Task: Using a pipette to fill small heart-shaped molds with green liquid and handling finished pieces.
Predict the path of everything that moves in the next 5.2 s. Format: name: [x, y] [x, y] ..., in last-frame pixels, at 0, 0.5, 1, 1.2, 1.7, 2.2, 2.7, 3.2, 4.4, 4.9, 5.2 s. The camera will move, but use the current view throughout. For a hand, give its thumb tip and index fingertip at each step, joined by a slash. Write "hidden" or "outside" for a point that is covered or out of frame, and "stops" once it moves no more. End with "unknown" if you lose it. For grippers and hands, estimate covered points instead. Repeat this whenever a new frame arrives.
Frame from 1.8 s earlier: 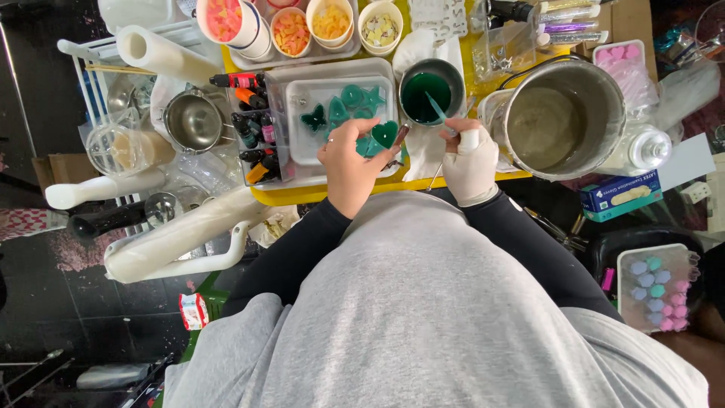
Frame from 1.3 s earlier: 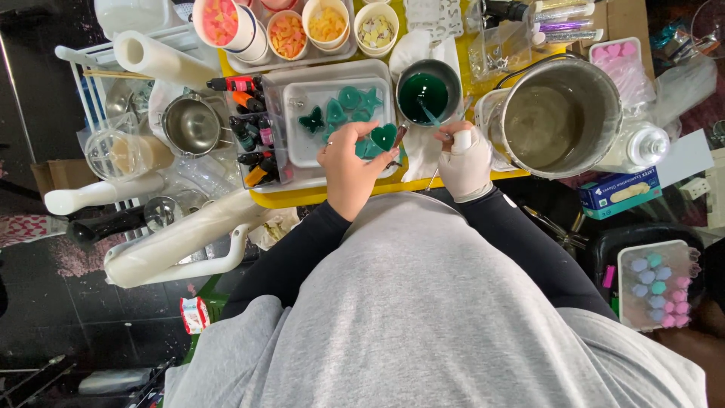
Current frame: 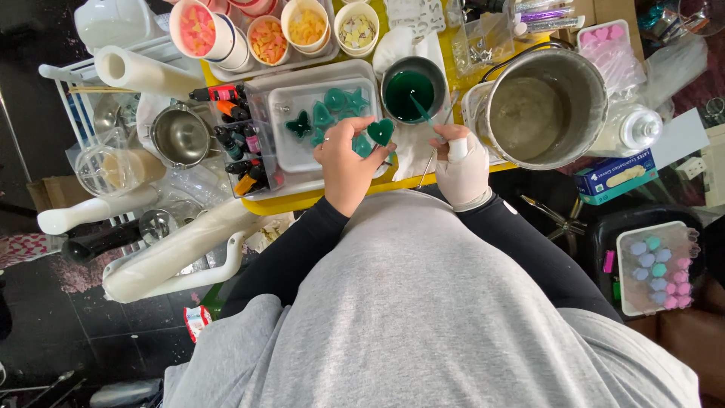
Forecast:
plastic pipette: [427, 118] [469, 140] [459, 146] [454, 145] [454, 147] [460, 148] [459, 148] [458, 148] [409, 107] [399, 109] [388, 104]
heart-shaped mold: [381, 131] [393, 131] [394, 136] [392, 135] [392, 138] [394, 138] [393, 139] [389, 138] [347, 144] [340, 145] [339, 153]
left hand: [393, 147]/[372, 123] [403, 151]/[385, 122] [407, 156]/[389, 128] [406, 155]/[387, 127] [405, 156]/[387, 129] [407, 155]/[389, 130] [406, 157]/[388, 131] [403, 155]/[383, 130] [363, 159]/[339, 135] [355, 160]/[332, 138] [350, 169]/[330, 147]
right hand: [439, 142]/[439, 129] [506, 156]/[516, 148] [490, 157]/[501, 150] [483, 154]/[496, 147] [484, 150]/[496, 151] [494, 147]/[505, 153] [488, 149]/[503, 151] [489, 154]/[502, 149] [411, 144]/[407, 130] [410, 157]/[409, 130] [353, 177]/[359, 136]

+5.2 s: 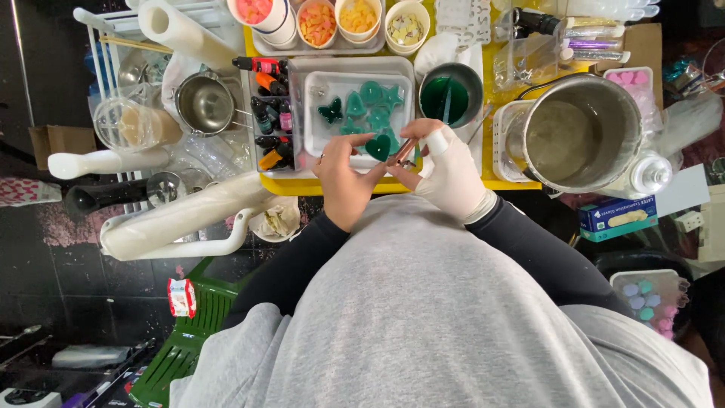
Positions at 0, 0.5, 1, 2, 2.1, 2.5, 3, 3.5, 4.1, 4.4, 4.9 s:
heart-shaped mold: [378, 146] [366, 148] [366, 150] [358, 155] [354, 154] [336, 145] [328, 139] [327, 131] [330, 130] [331, 130] hidden
left hand: [386, 163]/[372, 139] [375, 168]/[359, 143] [380, 167]/[360, 145] [367, 172]/[347, 149] [367, 168]/[345, 148] [348, 157]/[327, 141] [342, 150]/[318, 137] [342, 142]/[320, 129] [343, 140]/[321, 126] [347, 141]/[320, 124] [335, 101]/[334, 87]
right hand: [392, 171]/[407, 132] [376, 176]/[364, 155] [373, 173]/[377, 115] [358, 173]/[365, 126] [365, 169]/[375, 118] [398, 152]/[395, 141] [359, 137]/[344, 126] [361, 126]/[357, 122] [370, 140]/[354, 129] [380, 143]/[365, 137] [417, 139]/[403, 125]

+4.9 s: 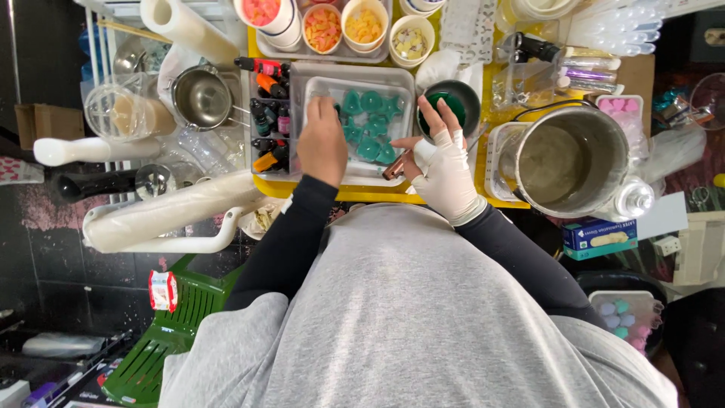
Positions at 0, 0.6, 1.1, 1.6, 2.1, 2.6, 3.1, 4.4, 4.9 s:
plastic pipette: [440, 128] [440, 128] [447, 133] [464, 147] [453, 161] [456, 164] [457, 160] [450, 153] [451, 156]
small clear shaped mold: hidden hidden [398, 136] [416, 171] [421, 173] [419, 172] [417, 170] [418, 167] [420, 165]
left hand: [332, 114]/[331, 100] [320, 98]/[320, 92] [404, 141]/[398, 127] [415, 174]/[422, 148] [418, 182]/[427, 156] [414, 181]/[421, 155] stops
right hand: [410, 161]/[397, 146] [445, 165]/[439, 152] [445, 170]/[435, 156] [456, 177]/[459, 166] [454, 180]/[466, 176] [466, 182]/[473, 182] [479, 186]/[483, 182] [468, 171]/[469, 169] [470, 173]/[471, 170]

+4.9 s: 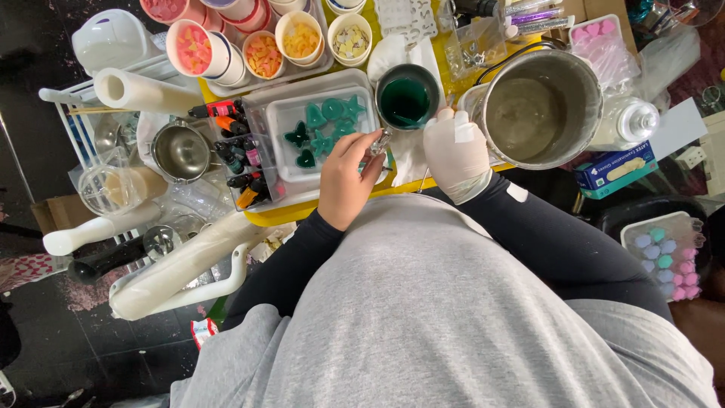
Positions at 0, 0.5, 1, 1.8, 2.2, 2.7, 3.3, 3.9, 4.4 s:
plastic pipette: [419, 125] [420, 127] [422, 131] [461, 115] [503, 129] [477, 155] [462, 164] [452, 168] [449, 168]
small clear shaped mold: [378, 143] [378, 142] [380, 142] [386, 132] [407, 129] [402, 151] [405, 152] [408, 149] [410, 148]
left hand: [382, 158]/[380, 130] [383, 157]/[374, 128] [385, 152]/[379, 132] [393, 143]/[384, 126] [411, 142]/[401, 124] [411, 159]/[404, 141] stops
right hand: [443, 136]/[443, 132] [427, 141]/[439, 131] [425, 151]/[428, 138] [480, 129]/[487, 120] [557, 139]/[548, 130] [518, 171]/[519, 151] [478, 178]/[490, 165] [463, 178]/[472, 178] [463, 181]/[465, 179]

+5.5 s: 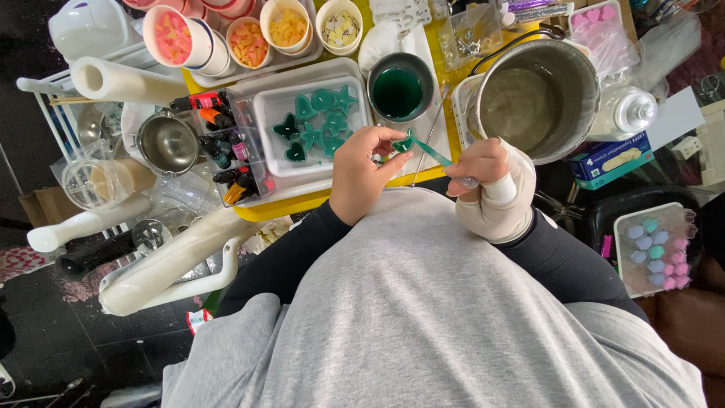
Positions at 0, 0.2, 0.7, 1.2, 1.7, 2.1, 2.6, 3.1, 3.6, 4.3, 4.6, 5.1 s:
plastic pipette: [442, 160] [443, 156] [442, 154] [441, 153] [446, 154] [450, 157] [452, 151] [453, 152] [443, 155] [476, 140] [429, 108] [408, 117]
small clear shaped mold: [402, 143] [403, 142] [403, 141] [403, 141] [404, 141] [404, 142] [403, 142] [401, 144] [402, 143] [391, 144] [385, 149] [376, 147]
left hand: [408, 155]/[401, 137] [410, 155]/[401, 136] [409, 155]/[400, 136] [410, 155]/[401, 137] [410, 154]/[401, 135] [411, 155]/[402, 138] [409, 154]/[401, 138] [407, 154]/[398, 139] [407, 155]/[399, 138] [397, 155]/[388, 138] [393, 160]/[383, 143] [383, 158]/[373, 141]
right hand: [456, 168]/[456, 171] [454, 164]/[456, 166] [454, 163]/[458, 165] [450, 158]/[454, 163] [459, 159]/[463, 165] [457, 163]/[472, 166] [460, 159]/[481, 157] [463, 168]/[480, 156] [453, 156]/[460, 163] [485, 157]/[502, 148] [439, 116]/[442, 113] [418, 128]/[414, 120]

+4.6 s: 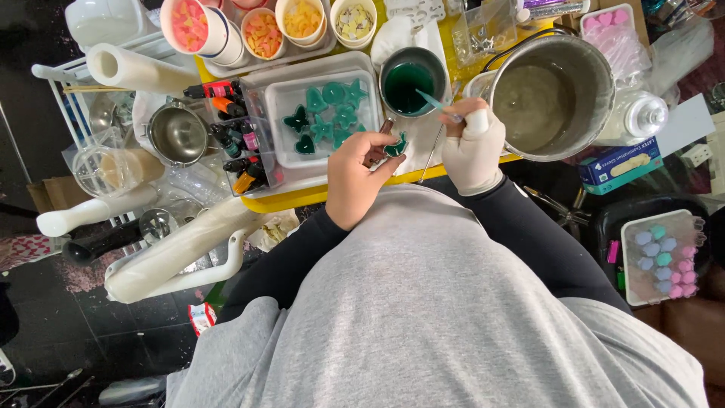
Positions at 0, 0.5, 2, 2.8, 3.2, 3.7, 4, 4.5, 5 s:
plastic pipette: [439, 105] [418, 114] [478, 111] [480, 138] [473, 137] [463, 140] stops
left hand: [401, 158]/[392, 140] [391, 154]/[382, 138] [400, 148]/[391, 130] [413, 152]/[399, 116] stops
right hand: [449, 114]/[453, 111] [427, 126]/[424, 118] [504, 125]/[514, 120] [513, 144]/[513, 134] [500, 145]/[503, 134] [485, 144]/[490, 134] [479, 145]/[485, 137] [489, 139]/[496, 139] [484, 140]/[493, 144]

